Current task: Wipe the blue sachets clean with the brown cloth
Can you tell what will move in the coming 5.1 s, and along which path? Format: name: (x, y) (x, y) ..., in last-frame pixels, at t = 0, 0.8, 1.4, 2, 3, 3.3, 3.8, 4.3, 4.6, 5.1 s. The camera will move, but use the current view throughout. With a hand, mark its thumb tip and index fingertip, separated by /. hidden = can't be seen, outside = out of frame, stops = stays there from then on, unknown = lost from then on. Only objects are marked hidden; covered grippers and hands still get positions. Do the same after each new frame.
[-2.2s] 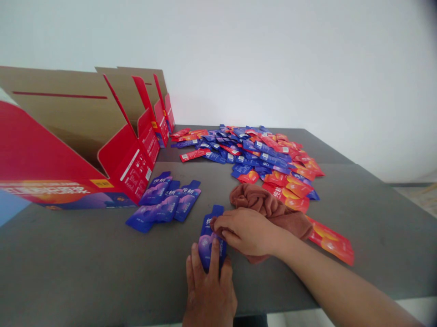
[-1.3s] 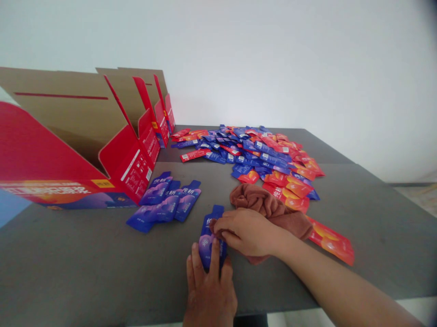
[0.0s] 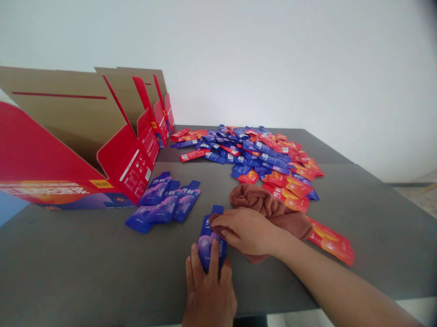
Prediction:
right hand: (222, 232)/(214, 230) (223, 232)/(215, 231) (222, 234)/(215, 234) (223, 236)/(218, 238) (222, 233)/(215, 232) (223, 234)/(218, 237) (223, 233)/(215, 232) (223, 235)/(218, 237) (223, 233)/(216, 233) (223, 235)/(215, 236)

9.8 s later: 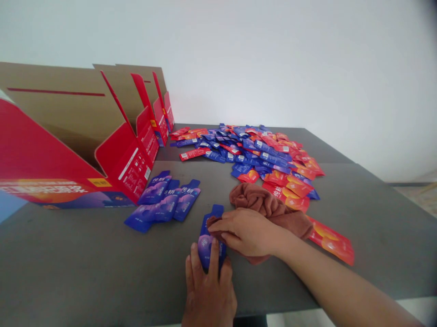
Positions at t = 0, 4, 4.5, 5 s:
brown cloth: (268, 212) (265, 226) (234, 203) (275, 225)
blue sachet: (212, 239) (199, 228) (177, 215) (179, 214)
left hand: (228, 276)/(228, 258) (194, 278)/(203, 254) unknown
right hand: (222, 236)/(212, 236) (204, 263)/(205, 232) (177, 234)/(185, 214) (224, 228)/(225, 222)

